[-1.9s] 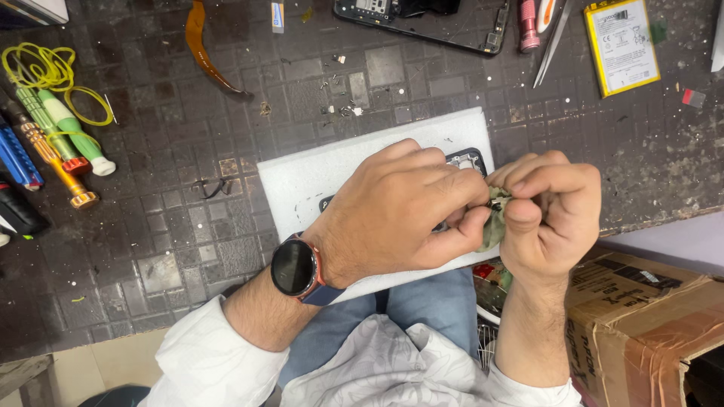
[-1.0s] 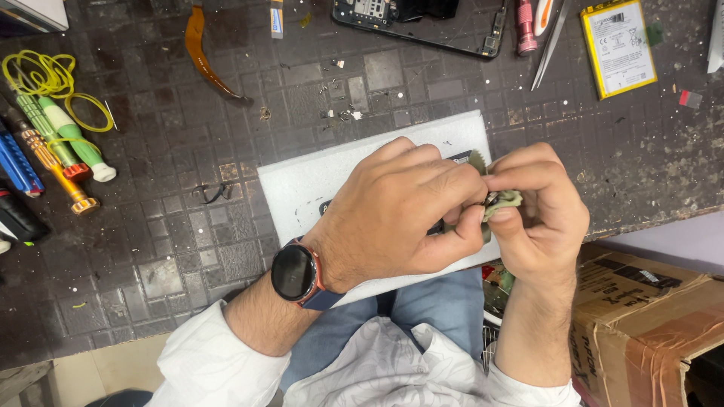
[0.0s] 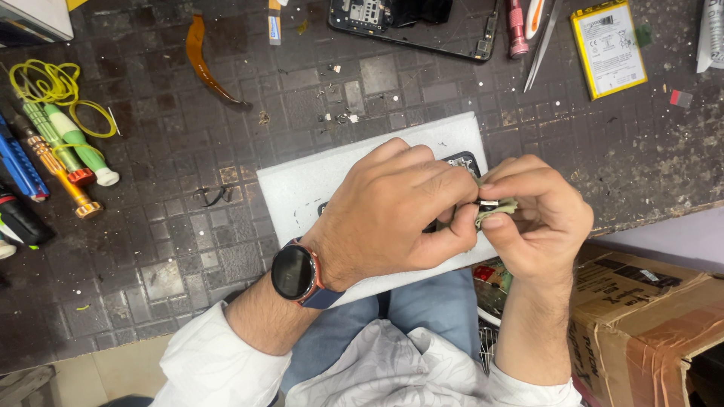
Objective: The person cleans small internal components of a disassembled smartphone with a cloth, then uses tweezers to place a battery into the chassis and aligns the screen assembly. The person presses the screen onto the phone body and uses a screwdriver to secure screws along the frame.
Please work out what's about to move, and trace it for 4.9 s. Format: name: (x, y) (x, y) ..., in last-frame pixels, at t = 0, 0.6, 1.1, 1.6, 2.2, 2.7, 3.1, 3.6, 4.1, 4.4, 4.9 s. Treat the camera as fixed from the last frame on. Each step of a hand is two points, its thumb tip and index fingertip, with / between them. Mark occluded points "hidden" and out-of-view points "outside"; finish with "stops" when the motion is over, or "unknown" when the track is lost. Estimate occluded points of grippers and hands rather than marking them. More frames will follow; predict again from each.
right hand: (484, 210)/(492, 192) (489, 205)/(497, 195) (479, 208)/(492, 198) (496, 212)/(491, 190) (493, 213)/(485, 189) (503, 208)/(492, 190) (497, 211)/(495, 187) (492, 212)/(493, 187) (490, 216)/(494, 191) (484, 211)/(492, 186) (486, 211)/(494, 187)

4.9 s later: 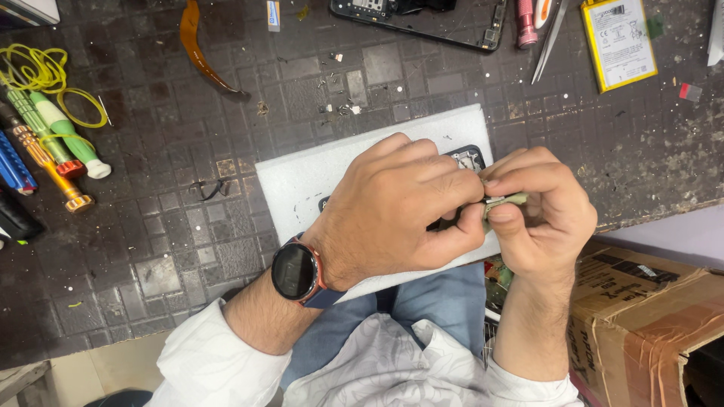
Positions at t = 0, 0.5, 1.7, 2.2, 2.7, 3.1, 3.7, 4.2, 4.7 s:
green cleaning cloth: (506, 203) (505, 209) (503, 191) (615, 74) (602, 75) stops
larger square camera module with silver casing: (494, 200) (497, 204) (480, 176) (482, 183) (484, 188) (490, 190) (475, 165) stops
left hand: (472, 207)/(460, 205) (476, 209)/(461, 211) (462, 197)/(450, 196) (454, 180)/(440, 186) (462, 204)/(452, 204) (468, 201)/(459, 199) (463, 184)/(456, 186) stops
right hand: (495, 212)/(502, 187) (495, 214)/(501, 191) (557, 171)/(549, 169) (645, 156)/(677, 139) (480, 207)/(510, 173) (475, 196)/(506, 175) (468, 175)/(487, 165) (468, 177)/(487, 158) (472, 178)/(478, 160)

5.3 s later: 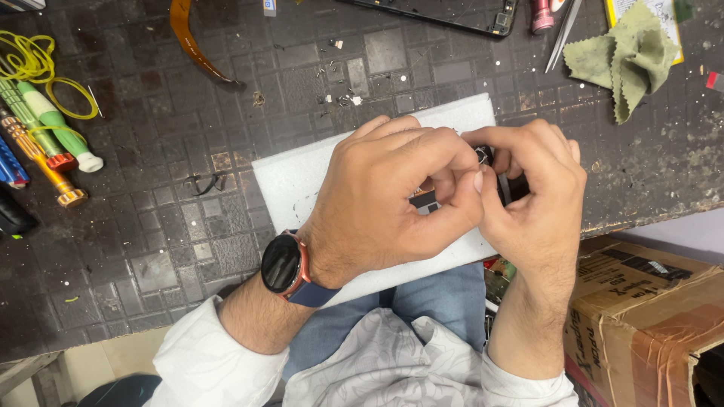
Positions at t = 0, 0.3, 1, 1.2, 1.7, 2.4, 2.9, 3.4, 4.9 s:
left hand: (468, 179)/(463, 182) (469, 180)/(461, 181) (468, 185)/(460, 186) (470, 183)/(461, 181) (470, 185)/(462, 185) (472, 183)/(465, 180) (469, 185)/(465, 181) (477, 208)/(465, 208) (470, 215)/(458, 218)
right hand: (483, 172)/(476, 147) (480, 169)/(487, 146) (491, 143)/(488, 139) (492, 143)/(487, 140) (490, 149)/(483, 144) (480, 163)/(483, 147) (488, 163)/(485, 148) (493, 172)/(497, 160) (494, 176)/(494, 172)

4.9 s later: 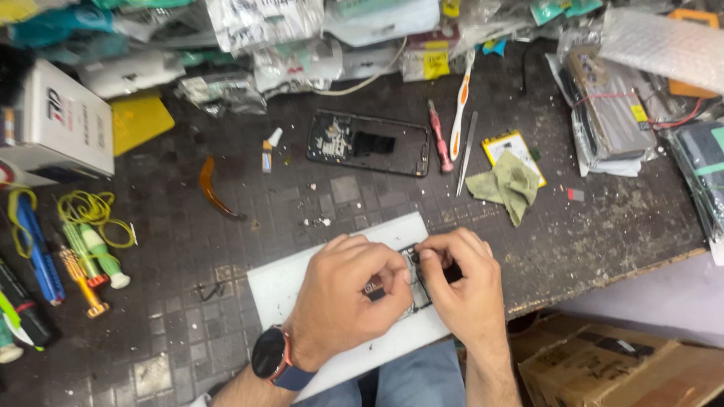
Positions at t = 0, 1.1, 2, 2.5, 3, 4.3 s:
left hand: (403, 278)/(395, 281) (384, 245)/(386, 263) (361, 246)/(382, 271) (366, 248)/(383, 271) (373, 249)/(384, 273) (375, 242)/(376, 250)
right hand: (425, 253)/(424, 250) (364, 129)/(362, 113) (353, 145)/(359, 133) (369, 130)/(362, 122) (357, 139)/(355, 136) (371, 124)/(376, 127)

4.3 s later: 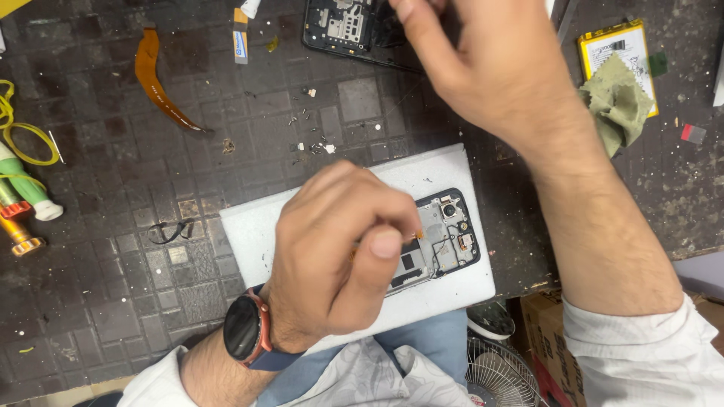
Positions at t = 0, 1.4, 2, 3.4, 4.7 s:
green cleaning cloth: (617, 102) (617, 102) (591, 120) (470, 204) (510, 278)
tiny black camera module: hidden (387, 192) (436, 217) hidden hidden
left hand: (396, 222)/(395, 227) (396, 198)/(373, 189) (430, 231)/(436, 207) (411, 230)/(386, 174) (430, 263)/(401, 207)
right hand: (410, 5)/(417, 12) (587, 83)/(610, 82) (627, 105)/(630, 98) (443, 228)/(425, 211) (458, 274)/(452, 247)

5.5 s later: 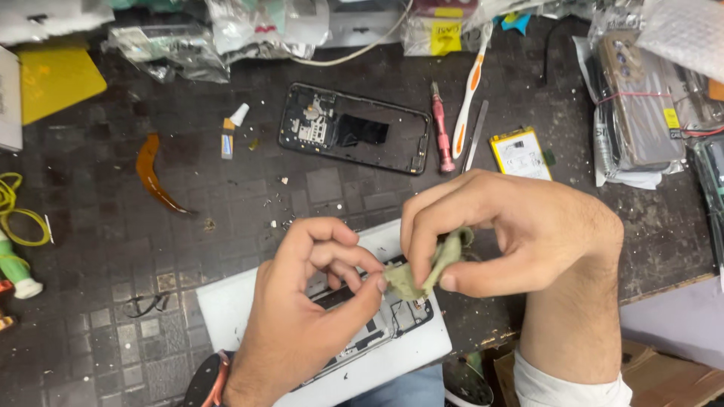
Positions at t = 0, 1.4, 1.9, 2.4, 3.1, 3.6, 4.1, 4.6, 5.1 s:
green cleaning cloth: (432, 267) (425, 242) (423, 241) (522, 113) (510, 135) stops
tiny black camera module: hidden (393, 261) (391, 262) (392, 260) (372, 251) (371, 243) (370, 239) (369, 244) (371, 247)
left hand: (379, 287)/(352, 242) (385, 277)/(355, 237) (386, 278)/(353, 237) (382, 272)/(350, 233) (357, 250)/(326, 223) (369, 260)/(331, 225) (364, 252)/(336, 229) (360, 254)/(334, 229) (364, 256)/(345, 229)
right hand: (449, 278)/(428, 277) (409, 270)/(406, 258) (405, 274)/(405, 260) (497, 110)/(511, 80) (385, 259)/(377, 237) (383, 251)/(382, 228) (381, 248)/(380, 224) (380, 254)/(374, 228) (383, 259)/(378, 233)

